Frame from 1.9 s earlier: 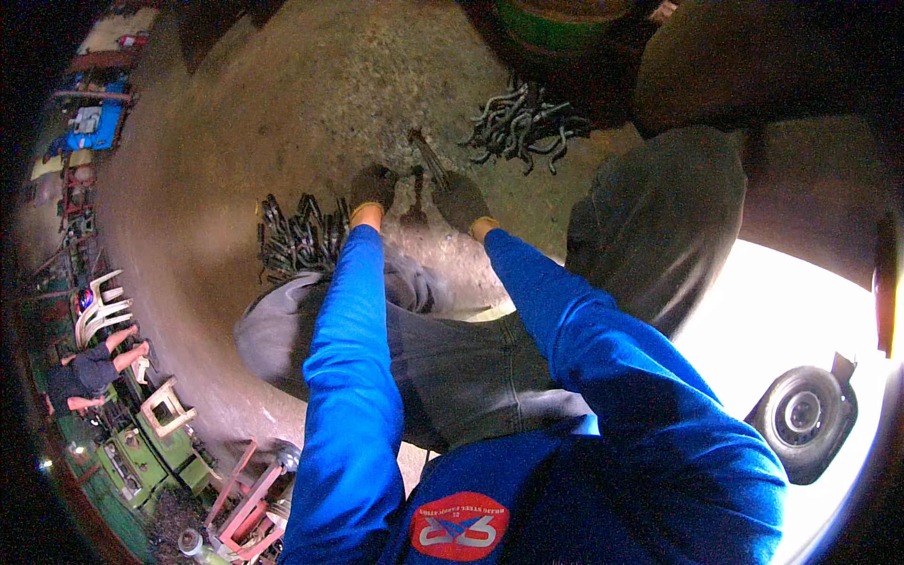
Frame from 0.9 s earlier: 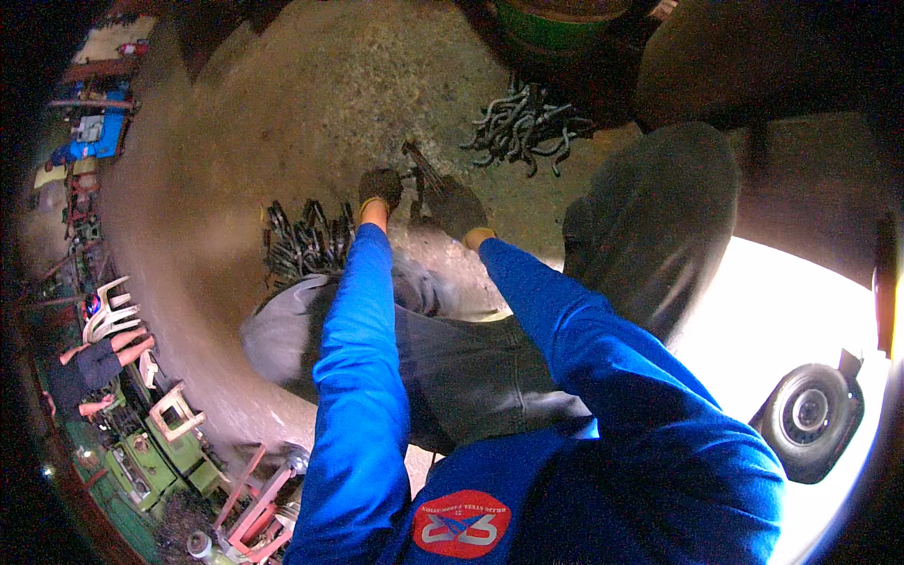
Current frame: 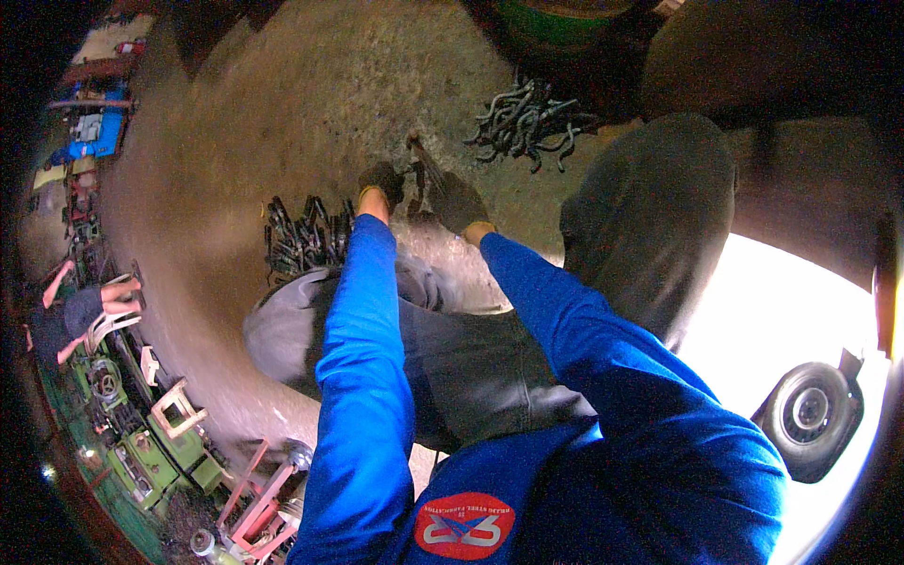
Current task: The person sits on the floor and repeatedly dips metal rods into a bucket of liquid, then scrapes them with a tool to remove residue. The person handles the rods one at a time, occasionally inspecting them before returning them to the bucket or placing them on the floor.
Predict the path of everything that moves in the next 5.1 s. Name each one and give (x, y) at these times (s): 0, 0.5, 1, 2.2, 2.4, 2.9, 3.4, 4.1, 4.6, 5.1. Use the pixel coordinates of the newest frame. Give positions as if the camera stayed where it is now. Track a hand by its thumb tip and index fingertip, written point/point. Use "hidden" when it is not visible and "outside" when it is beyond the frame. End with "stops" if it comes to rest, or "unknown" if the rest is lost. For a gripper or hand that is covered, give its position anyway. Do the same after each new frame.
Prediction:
metal chipping hammer: (425, 161) (409, 169) (422, 157) (414, 183) (418, 158) (418, 152) (414, 157) (410, 185) (407, 180) (404, 173)
bent metal rod with socket end: (410, 169) (381, 176) (404, 172) (397, 178) (398, 176) (395, 177) (395, 176) (391, 179) (385, 180) (381, 182)
left hand: (395, 185)/(388, 180) (376, 189)/(371, 185) (384, 189)/(380, 185) (384, 193)/(380, 186) (384, 195)/(380, 189) (380, 198)/(377, 195) (378, 196)/(374, 193) (373, 196)/(368, 193) stops
right hand: (422, 193)/(430, 187) (415, 204)/(423, 187) (417, 192)/(424, 182) (413, 201)/(421, 193) (417, 193)/(425, 186) (415, 184)/(421, 178) (410, 193)/(419, 186) (411, 201)/(418, 196) (407, 202)/(415, 195) (404, 194)/(414, 195)

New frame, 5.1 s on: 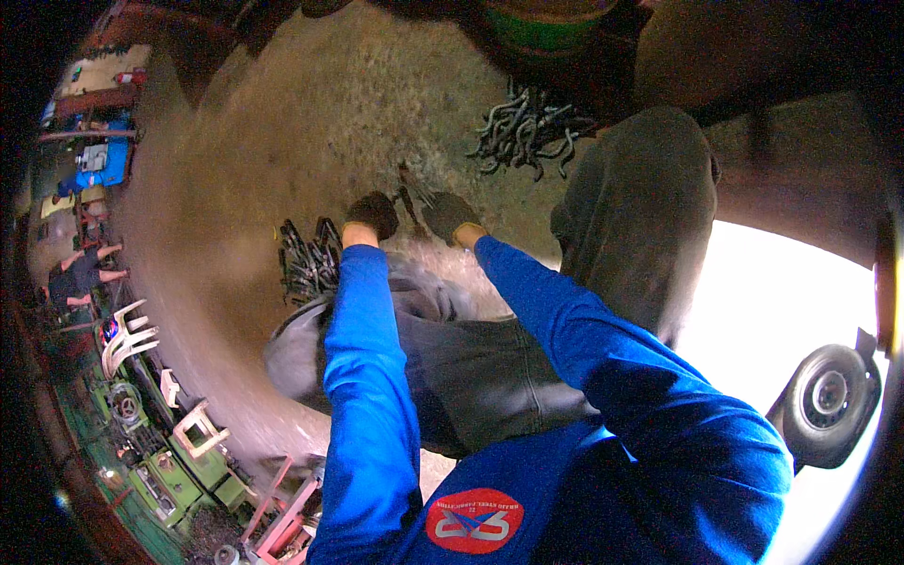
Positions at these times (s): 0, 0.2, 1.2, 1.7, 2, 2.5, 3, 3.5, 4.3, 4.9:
metal chipping hammer: (418, 188) (418, 160) (433, 193) (435, 180) (417, 186) (460, 173) (467, 188) (463, 192) (475, 185) (476, 184)
bent metal rod with socket end: (397, 196) (398, 198) (408, 191) (418, 187) (404, 190) (297, 190) (171, 360) (159, 389) (167, 359) (176, 345)
left hand: (388, 217)/(384, 214) (390, 219)/(385, 218) (401, 201)/(394, 198) (404, 204)/(400, 201) (390, 210)/(385, 208) (296, 214)/(285, 208) (176, 455)/(147, 427) (170, 485)/(145, 442) (184, 403)/(175, 381) (201, 391)/(176, 366)
right hand: (419, 208)/(429, 209) (414, 191)/(422, 193) (430, 215)/(438, 206) (429, 198)/(438, 197) (417, 205)/(427, 204) (456, 187)/(468, 184) (463, 208)/(470, 217) (461, 213)/(469, 224) (473, 203)/(477, 209) (473, 204)/(478, 208)

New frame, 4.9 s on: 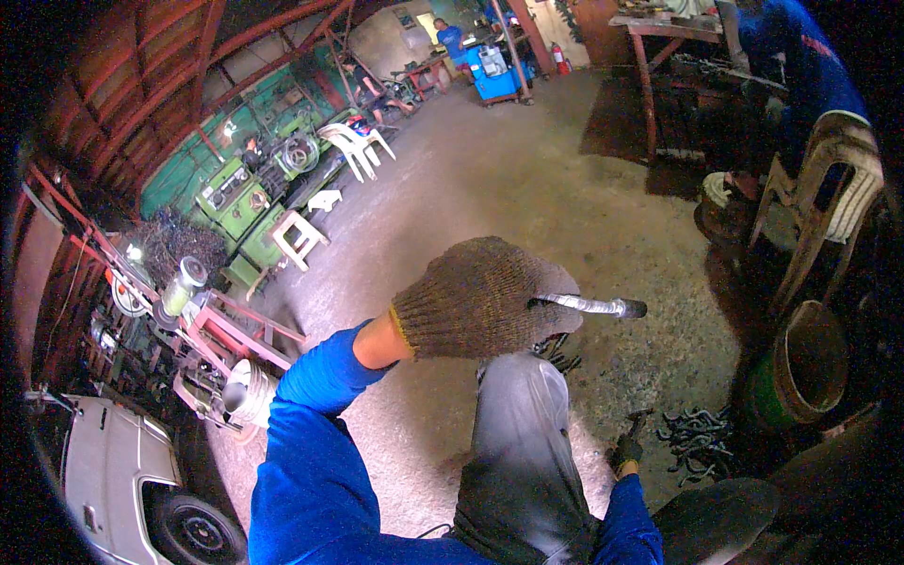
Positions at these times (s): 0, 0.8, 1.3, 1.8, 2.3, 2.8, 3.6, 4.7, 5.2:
bent metal rod with socket end: (583, 304) (582, 309) (582, 309) (582, 314) (584, 309) (586, 312) (576, 303) (612, 305) (619, 285)
left hand: (555, 330)/(552, 298) (552, 334)/(531, 307) (558, 333)/(535, 310) (557, 336)/(544, 313) (557, 327)/(542, 308) (565, 331)/(555, 312) (547, 324)/(542, 302) (550, 326)/(559, 304) (543, 296)/(563, 286)

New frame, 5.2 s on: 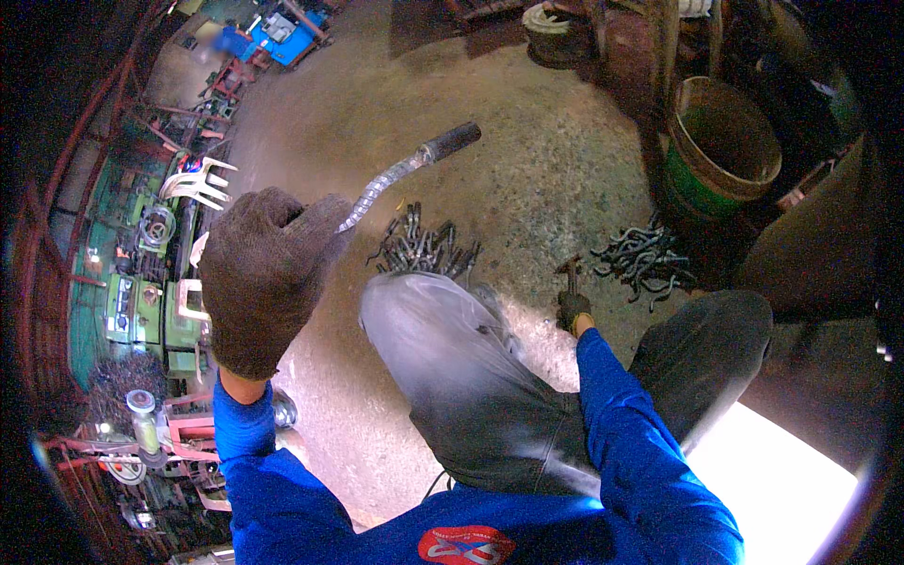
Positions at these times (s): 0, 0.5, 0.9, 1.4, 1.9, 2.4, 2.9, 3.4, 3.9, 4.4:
bent metal rod with socket end: (403, 168) (429, 161) (401, 239) (367, 255) (355, 262) (357, 264) (352, 262) (357, 264) (383, 264) (391, 282)
left hand: (324, 233)/(334, 211) (331, 226)/(338, 207) (363, 221)/(347, 227) (369, 228)/(348, 234) (359, 225)/(340, 233) (349, 221)/(334, 226) (338, 213)/(325, 217) (338, 210)/(326, 213) (353, 219)/(347, 220) (345, 237)/(343, 233)

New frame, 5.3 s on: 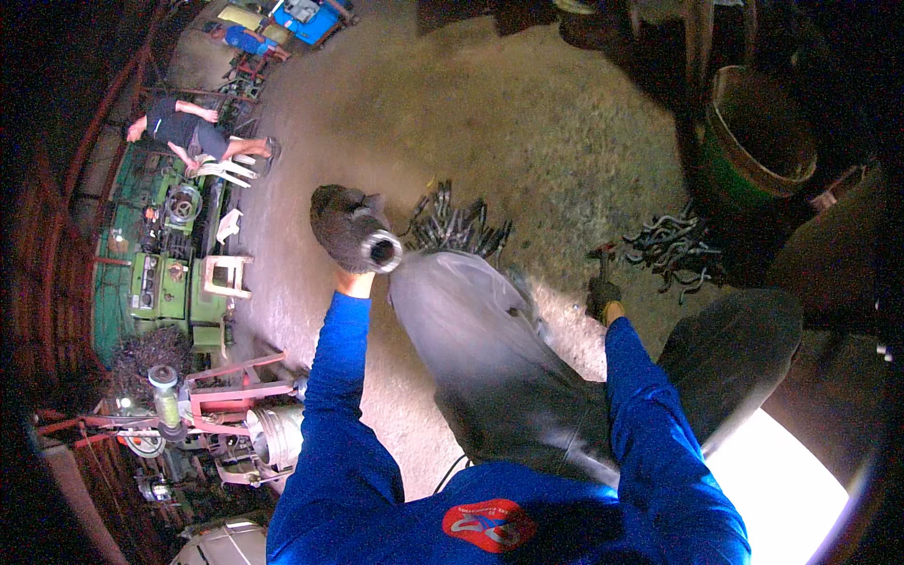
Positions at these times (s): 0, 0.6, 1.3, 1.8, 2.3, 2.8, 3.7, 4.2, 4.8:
metal chipping hammer: (603, 264) (607, 263) (629, 39) (641, 28) (531, 84) (646, 80) (840, 161) (822, 176) (650, 235)
bent metal rod with socket end: (373, 240) (424, 111) (552, 81) (570, 80) (552, 93) (524, 113) (569, 125) stops
left hand: (372, 193)/(366, 194) (440, 174)/(462, 176) (550, 154)/(543, 172) (567, 153)/(554, 172) (548, 155)/(538, 165) (529, 163)/(511, 176) (608, 267)/(590, 261) (658, 258)/(659, 235) (516, 129)/(499, 108)
right hand: (592, 277)/(592, 285) (594, 271)/(594, 281) (599, 103)/(610, 79) (621, 117)/(634, 87) (608, 115)/(628, 96) (637, 131)/(670, 112) (786, 189)/(791, 161) (781, 208)/(785, 184) (622, 260)/(622, 249)

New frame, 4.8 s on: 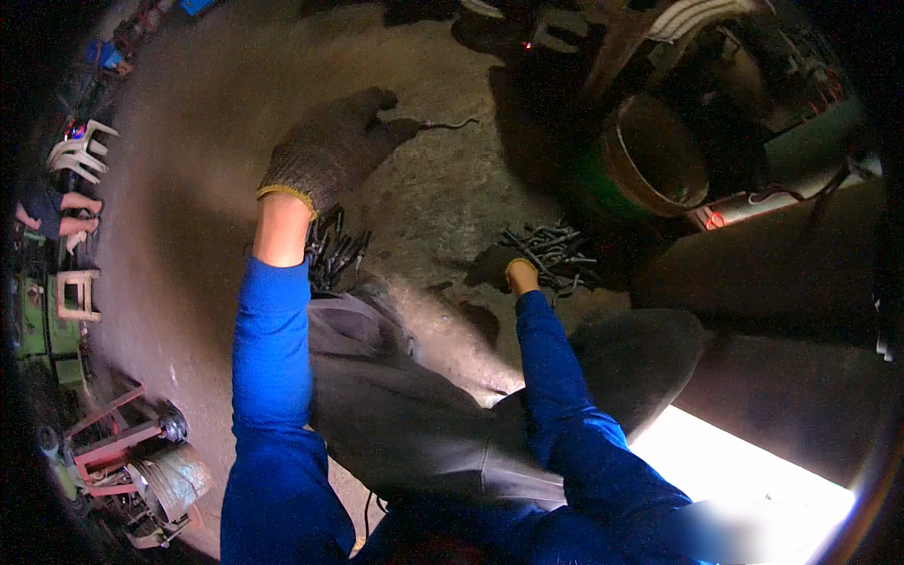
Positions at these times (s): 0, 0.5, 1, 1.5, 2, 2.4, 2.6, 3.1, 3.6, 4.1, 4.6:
metal chipping hammer: (540, 255) (445, 271) (445, 271) (445, 271) (445, 271) (445, 271) (445, 271) (458, 273) (456, 288) (450, 283) (468, 259)
bent metal rod with socket end: (441, 124) (441, 124) (436, 117) (441, 148) (463, 183) (475, 143) (419, 142) (416, 241) (429, 238) (439, 242) (436, 239)
left hand: (409, 133)/(386, 104) (372, 139)/(353, 122) (389, 210)/(370, 190) (395, 209)/(383, 196) (446, 230)/(441, 222) (430, 184)/(431, 183) (405, 184)/(400, 170) (408, 225)/(391, 218) (411, 233)/(400, 224) (417, 233)/(409, 229) (414, 231)/(408, 229)
right hand: (489, 268)/(489, 256) (471, 230)/(473, 224) (472, 127)/(476, 124) (447, 171)/(446, 160) (448, 212)/(448, 204) (436, 182)/(432, 179) (424, 194)/(412, 183) (478, 285)/(485, 276) (483, 302)/(488, 296) (458, 296)/(464, 286) (453, 293)/(462, 284)

